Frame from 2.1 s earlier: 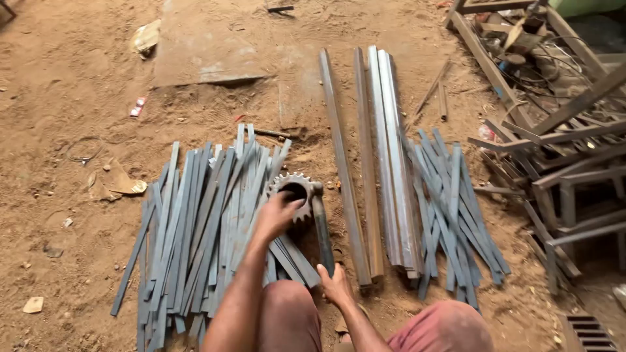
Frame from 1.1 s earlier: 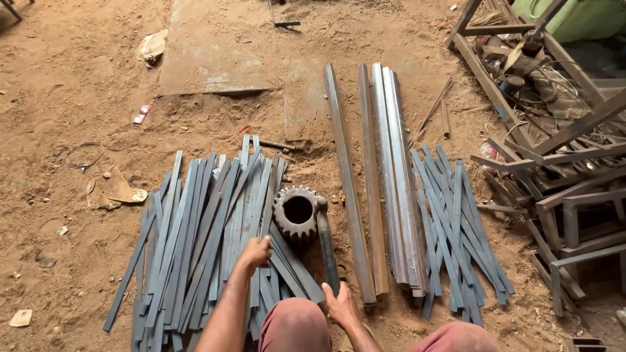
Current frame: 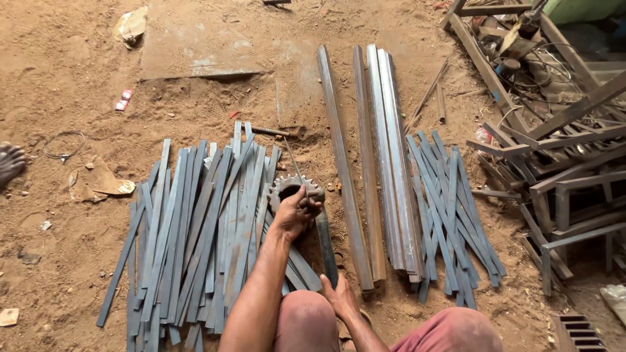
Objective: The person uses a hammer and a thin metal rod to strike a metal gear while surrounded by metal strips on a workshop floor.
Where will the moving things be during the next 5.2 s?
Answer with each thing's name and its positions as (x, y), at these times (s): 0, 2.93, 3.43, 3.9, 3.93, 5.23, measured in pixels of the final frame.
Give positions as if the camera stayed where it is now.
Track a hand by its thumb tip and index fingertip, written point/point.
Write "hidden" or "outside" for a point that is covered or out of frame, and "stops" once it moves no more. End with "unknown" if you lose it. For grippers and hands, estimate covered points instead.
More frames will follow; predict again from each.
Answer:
ball-peen hammer: (324, 238) (298, 195) (318, 249) (314, 242) (317, 241) (320, 252)
flat grey metal strip: (297, 176) hidden hidden (281, 168) (285, 148) (299, 207)
right hand: (322, 276)/(333, 279) (301, 242)/(311, 233) (320, 291)/(328, 289) (321, 293)/(326, 287) (321, 295)/(326, 289) (320, 302)/(323, 295)

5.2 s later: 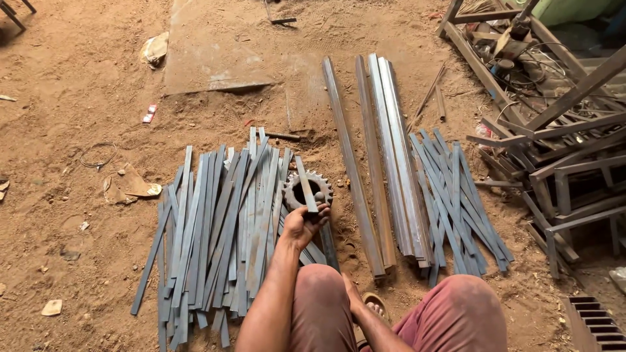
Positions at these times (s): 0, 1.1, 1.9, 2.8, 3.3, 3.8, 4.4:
ball-peen hammer: (328, 240) (334, 236) (317, 200) (325, 222) (331, 240) (334, 231) (340, 224)
flat grey metal strip: (306, 186) (293, 190) (288, 222) (293, 216) (296, 213) (305, 180) (299, 196)
left hand: (308, 205)/(320, 200) (289, 241)/(294, 255) (287, 314)/(288, 328) unknown
right hand: (329, 285)/(331, 281) (337, 274)/(344, 279) (311, 238)/(320, 236) (327, 252)/(333, 257) (331, 275)/(340, 276) (331, 269)/(337, 274) (327, 255)/(339, 253)

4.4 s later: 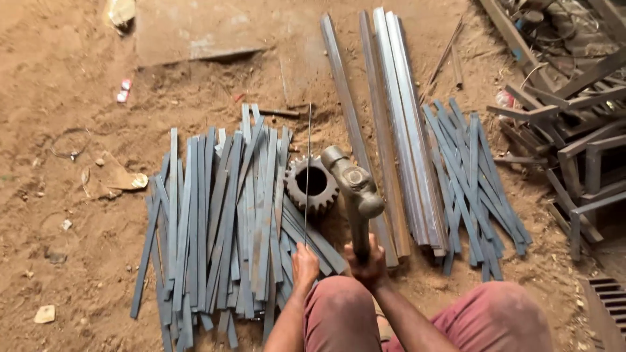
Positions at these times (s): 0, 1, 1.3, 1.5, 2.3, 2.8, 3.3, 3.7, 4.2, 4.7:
ball-peen hammer: (358, 213) (356, 200) (350, 212) (347, 213) (347, 216) (346, 215) (349, 221) (348, 218) (354, 215) (353, 198)
flat grey metal strip: (308, 178) (312, 238) (310, 214) (332, 148) (468, 182) stops
flat grey metal strip: (279, 200) (279, 200) (279, 200) (279, 200) (271, 197) (294, 187) (320, 161) (323, 157) (313, 166) (311, 157)
left hand: (309, 245)/(306, 249) (291, 297)/(293, 303) (295, 272)/(287, 269) (320, 213)/(311, 209) (254, 256)/(248, 256) (287, 245)/(287, 252) (316, 172)/(334, 174) (317, 165)/(335, 164) (313, 210)/(318, 228) (310, 215)/(317, 238)
right hand: (346, 247)/(358, 243) (352, 236)/(358, 238) (350, 243)/(363, 240) (350, 247)/(362, 245) (350, 255)/(360, 253) (349, 254)/(357, 254) (350, 250)/(358, 252) (355, 242)/(356, 249) (350, 247)/(357, 254) (350, 236)/(359, 234)

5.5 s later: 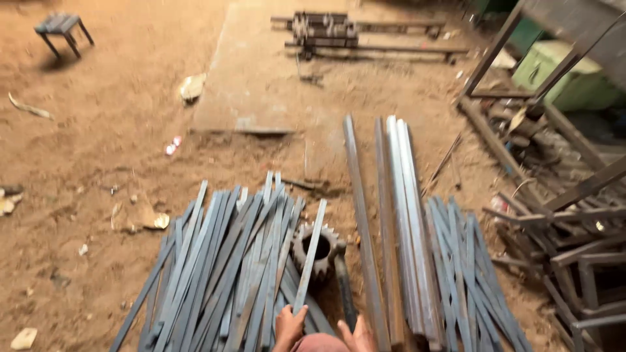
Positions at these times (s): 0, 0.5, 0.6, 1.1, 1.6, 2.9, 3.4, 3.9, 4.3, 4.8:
ball-peen hammer: (344, 286) (341, 293) (340, 295) (337, 302) (331, 297) (353, 330) stops
flat grey metal strip: (310, 256) (305, 246) (310, 237) (301, 268) (296, 264) (297, 292) stops
left hand: (307, 305)/(296, 308) (288, 247)/(312, 252) (306, 271)/(304, 274) (300, 295)/(302, 307) (291, 308)/(296, 307) outside outside outside outside outside

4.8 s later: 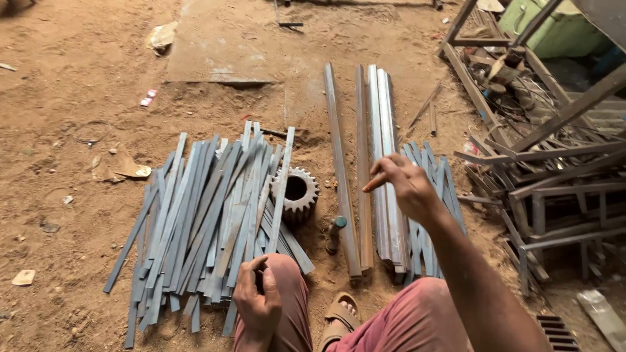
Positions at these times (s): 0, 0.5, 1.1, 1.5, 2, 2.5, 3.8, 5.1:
ball-peen hammer: (335, 235) (335, 235) (335, 235) (335, 235) (335, 235) (344, 270) (300, 173) (317, 229)
flat grey metal strip: (281, 192) (281, 192) (281, 192) (281, 192) (274, 195) (282, 167) (271, 190) (281, 212)
left hand: (266, 270)/(266, 259) (270, 267)/(269, 258) (266, 265)/(262, 256) (223, 260)/(229, 263) (273, 259)/(273, 264) (292, 192)/(300, 193) (273, 251)/(279, 267) (277, 273)/(268, 277)
right hand: (391, 164)/(373, 181) (383, 191)/(388, 178) (385, 244)/(387, 224) (384, 252)/(382, 235) (310, 230)/(331, 210) (335, 284)/(338, 288) (290, 211)/(297, 212) (313, 259)/(327, 250)

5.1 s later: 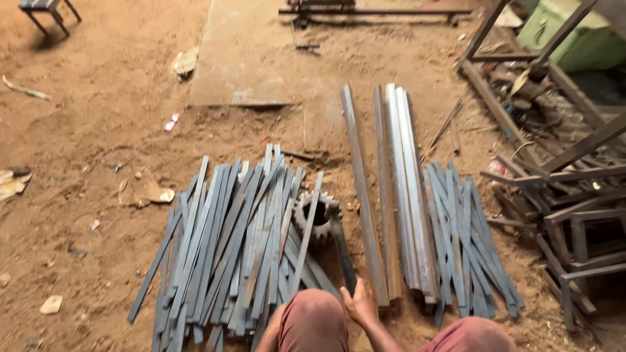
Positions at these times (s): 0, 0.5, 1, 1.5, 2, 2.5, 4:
ball-peen hammer: (343, 254) (345, 250) (345, 252) (351, 248) (338, 240) (348, 245) (424, 266)
flat grey metal strip: (307, 238) (322, 210) (329, 189) (317, 205) (319, 210) (319, 215) (322, 190)
left hand: (302, 299)/(292, 303) (319, 232)/(332, 236) (329, 200)/(345, 207) (312, 257)/(310, 262) (310, 274)/(307, 277) (321, 242)/(329, 246) (315, 239)/(315, 255)
right hand: (342, 286)/(355, 275) (341, 288)/(352, 284) (339, 288)/(348, 289) (345, 289)/(353, 295) (341, 269)/(351, 272) (344, 279)/(358, 278) (362, 255)/(369, 247)

